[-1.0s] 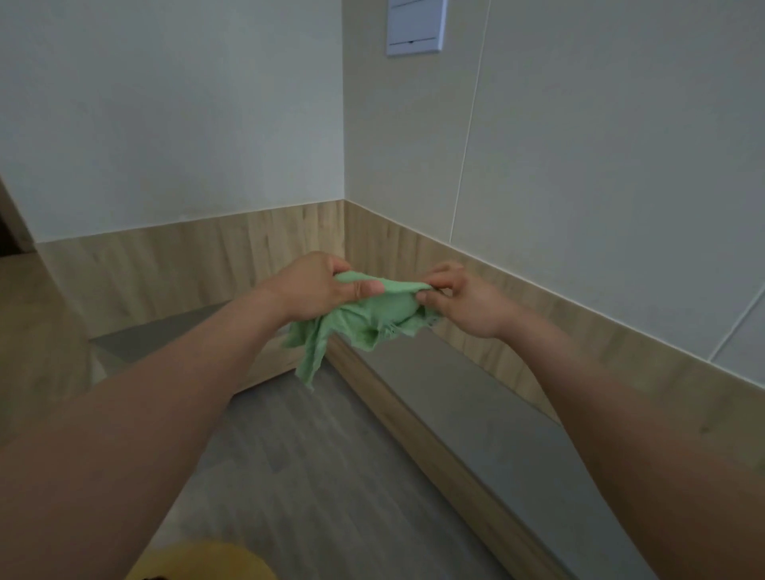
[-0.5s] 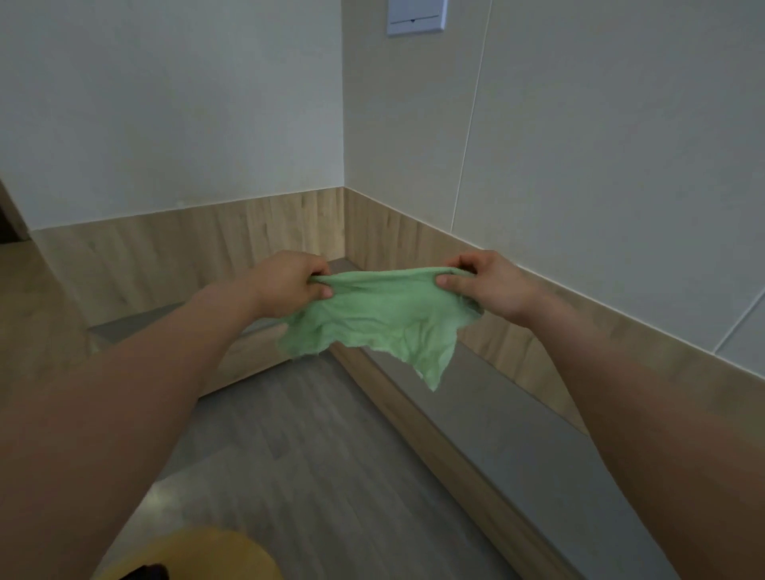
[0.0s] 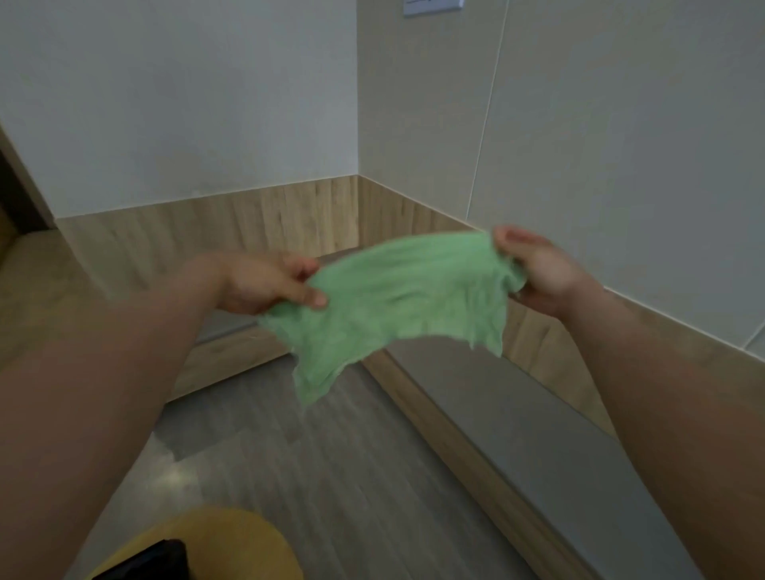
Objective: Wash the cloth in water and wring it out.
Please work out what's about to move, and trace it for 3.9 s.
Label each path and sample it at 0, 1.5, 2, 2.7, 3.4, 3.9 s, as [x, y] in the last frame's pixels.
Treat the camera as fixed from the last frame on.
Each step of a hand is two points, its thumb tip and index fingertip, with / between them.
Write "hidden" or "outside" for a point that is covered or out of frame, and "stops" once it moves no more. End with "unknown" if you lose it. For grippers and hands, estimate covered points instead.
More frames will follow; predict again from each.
light green cloth: [397, 297] [367, 315] [367, 349] [342, 323] [312, 429] [271, 564]
left hand: [326, 318]/[335, 311] [342, 290]/[363, 282] [336, 317]/[351, 323] [308, 320]/[317, 300] [292, 441]/[294, 409] [242, 573]/[237, 567]
right hand: [486, 240]/[475, 251] [407, 285]/[399, 294] [390, 307]/[376, 323] [385, 322]/[379, 308] [336, 417]/[329, 410] [292, 542]/[287, 538]

